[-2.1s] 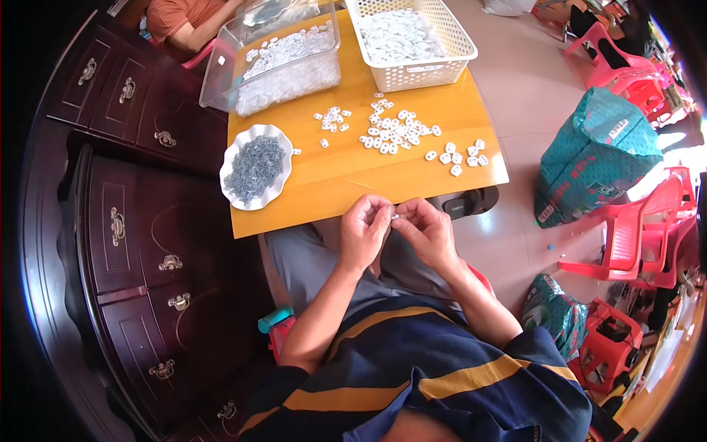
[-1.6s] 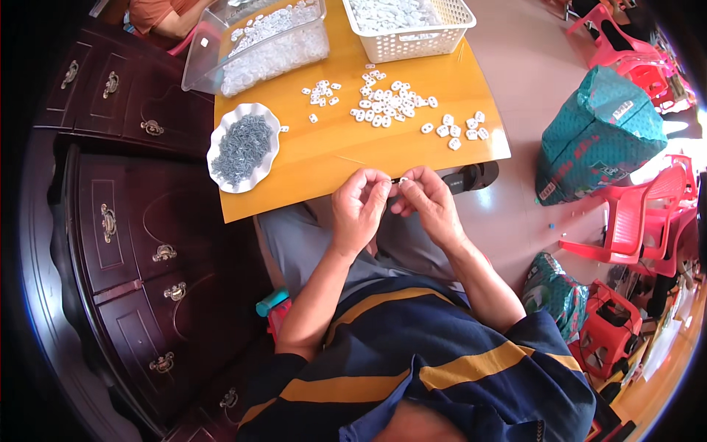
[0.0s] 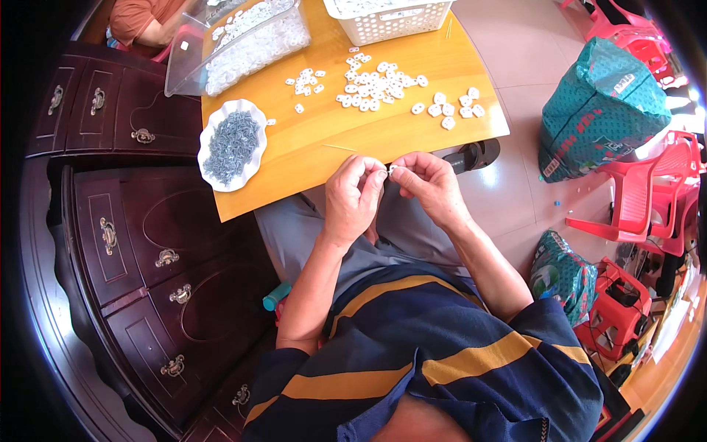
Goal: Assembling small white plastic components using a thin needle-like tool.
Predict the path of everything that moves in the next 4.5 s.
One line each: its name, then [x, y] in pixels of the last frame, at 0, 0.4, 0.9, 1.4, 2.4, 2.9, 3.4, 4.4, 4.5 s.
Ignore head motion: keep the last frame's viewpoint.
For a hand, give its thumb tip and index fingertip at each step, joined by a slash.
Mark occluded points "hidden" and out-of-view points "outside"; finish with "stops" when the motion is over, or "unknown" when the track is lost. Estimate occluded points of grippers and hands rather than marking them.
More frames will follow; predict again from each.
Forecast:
white oval plastic piece: [392, 169] [391, 170] [390, 170] [394, 165] [416, 144] [415, 146] [405, 153] [414, 144] [413, 144]
left hand: [381, 170]/[379, 173] [381, 172]/[379, 174] [381, 172]/[379, 173] [384, 168]/[382, 165] [379, 129]/[382, 108] [392, 145]/[394, 133] [397, 151]/[396, 152] [385, 123]/[394, 113] [394, 134]/[400, 124]
right hand: [396, 169]/[393, 168] [395, 172]/[392, 169] [393, 172]/[390, 170] [395, 167]/[392, 167] [422, 146]/[420, 142] [420, 147]/[418, 144] [405, 155]/[405, 153] [417, 144]/[415, 141] [416, 145]/[414, 141]

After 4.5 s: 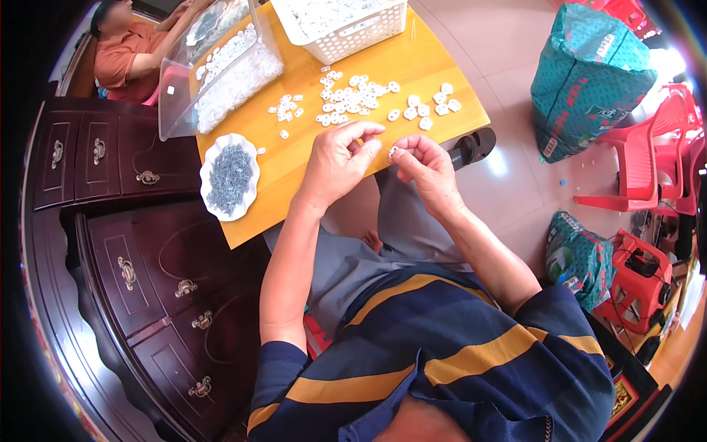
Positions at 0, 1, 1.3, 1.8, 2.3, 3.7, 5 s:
white oval plastic piece: [393, 151] [395, 151] [392, 154] [386, 161] [384, 164] [379, 170] [383, 170]
white oval plastic piece with holes: hidden hidden hidden [371, 159] [374, 162] [374, 168] [381, 170]
left hand: [373, 145]/[377, 134] [358, 135]/[353, 133] [362, 143]/[364, 136] [374, 163]/[375, 148] [377, 166]/[378, 151] [376, 174]/[378, 158] [387, 174]/[384, 157]
right hand: [397, 151]/[395, 148] [398, 150]/[397, 148] [395, 153]/[394, 152] [389, 160]/[389, 158] [388, 162]/[386, 160] [385, 167]/[380, 168] [391, 158]/[382, 166]

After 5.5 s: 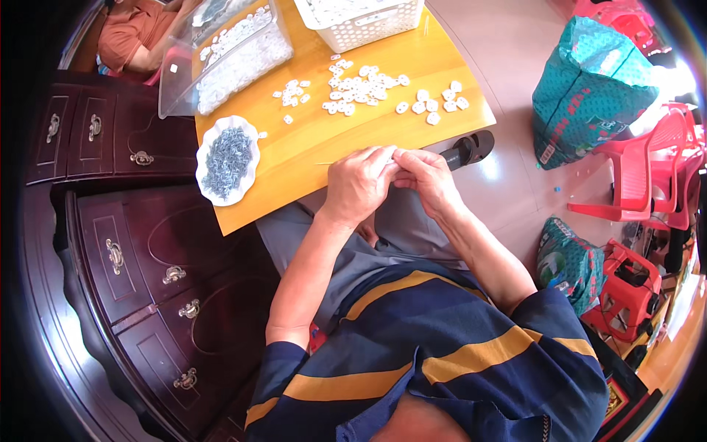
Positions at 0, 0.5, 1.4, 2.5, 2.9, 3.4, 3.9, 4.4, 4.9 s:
white oval plastic piece: [391, 162] [390, 159] [450, 118] stops
white oval plastic piece with holes: [390, 162] [389, 159] [450, 118] stops
left hand: [396, 164]/[395, 150] [396, 164]/[394, 149] [393, 137]/[387, 111] [329, 116]/[329, 111] [339, 106]/[336, 106] [326, 103]/[323, 103] [308, 175]/[307, 169] [323, 179]/[323, 177] [336, 180]/[338, 176]
right hand: [400, 151]/[389, 160] [400, 152]/[390, 161] [455, 110]/[464, 116] [395, 168]/[405, 170] [396, 169]/[406, 171] [395, 150]/[405, 152] [381, 117]/[382, 105] [378, 143]/[383, 139] [377, 144]/[383, 141]

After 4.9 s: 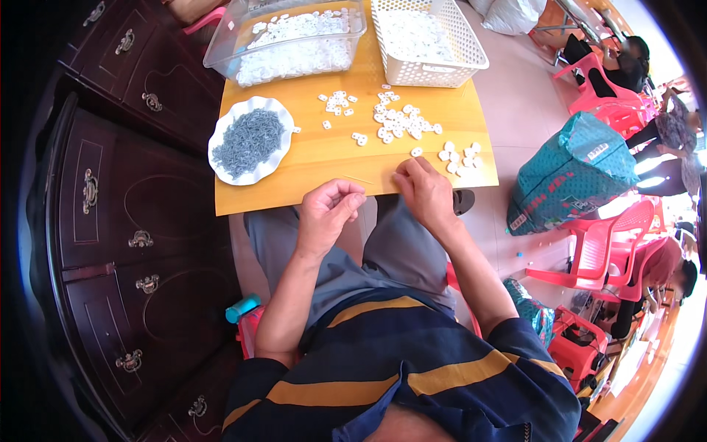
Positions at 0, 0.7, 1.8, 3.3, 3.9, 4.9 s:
white oval plastic piece: hidden [396, 207] [396, 210] [415, 194] [417, 195] [431, 187]
left hand: [361, 195]/[362, 192] [386, 202]/[387, 197] [389, 204]/[389, 195] [411, 186]/[410, 187] [414, 184]/[412, 189] [409, 152]/[406, 147]
right hand: [398, 175]/[404, 174] [402, 204]/[400, 197] [400, 207]/[407, 207] [419, 194]/[428, 192] [423, 192]/[430, 193] [437, 186]/[445, 188]

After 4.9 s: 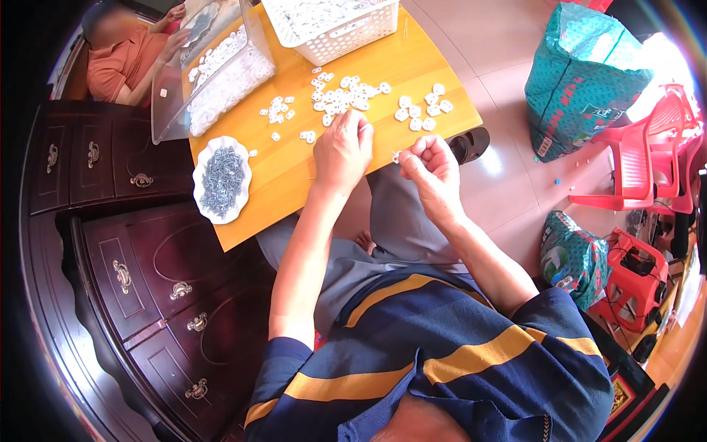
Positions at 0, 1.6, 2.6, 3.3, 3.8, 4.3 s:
white oval plastic piece: [397, 157] [378, 176] stops
white oval plastic piece with holes: hidden [365, 171] [376, 174] stops
left hand: [367, 126]/[361, 122] [365, 176]/[365, 160] [375, 178]/[377, 164] [387, 182]/[381, 159] stops
right hand: [403, 153]/[415, 152] [384, 172]/[394, 168] [386, 170]/[395, 168] stops

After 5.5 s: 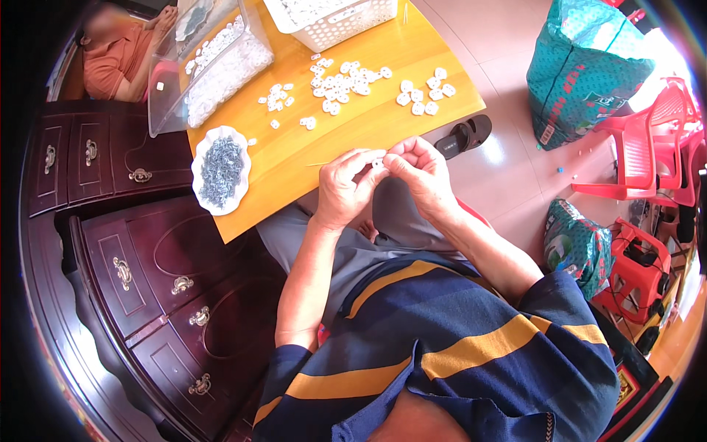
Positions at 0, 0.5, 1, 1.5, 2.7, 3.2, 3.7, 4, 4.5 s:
white oval plastic piece: [378, 162] [381, 161] [449, 110] [441, 103] [441, 103] [441, 103] [441, 103] [441, 103] hidden
white oval plastic piece with holes: [378, 162] [381, 161] [449, 110] [441, 103] [441, 103] [441, 103] [441, 103] [441, 103] hidden
left hand: [387, 167]/[383, 153] [394, 170]/[387, 145] [360, 131]/[353, 113] [312, 113]/[309, 98] [382, 155]/[363, 138] [379, 162]/[375, 158] [362, 170]/[359, 168] [356, 170]/[352, 169] [359, 183]/[361, 185]
right hand: [390, 158]/[392, 155] [396, 150]/[400, 148] [462, 103]/[465, 101] [458, 95]/[461, 93] [409, 136]/[412, 134] [397, 144]/[401, 142] [381, 154]/[377, 163] [370, 161]/[372, 166] [372, 102]/[376, 100]

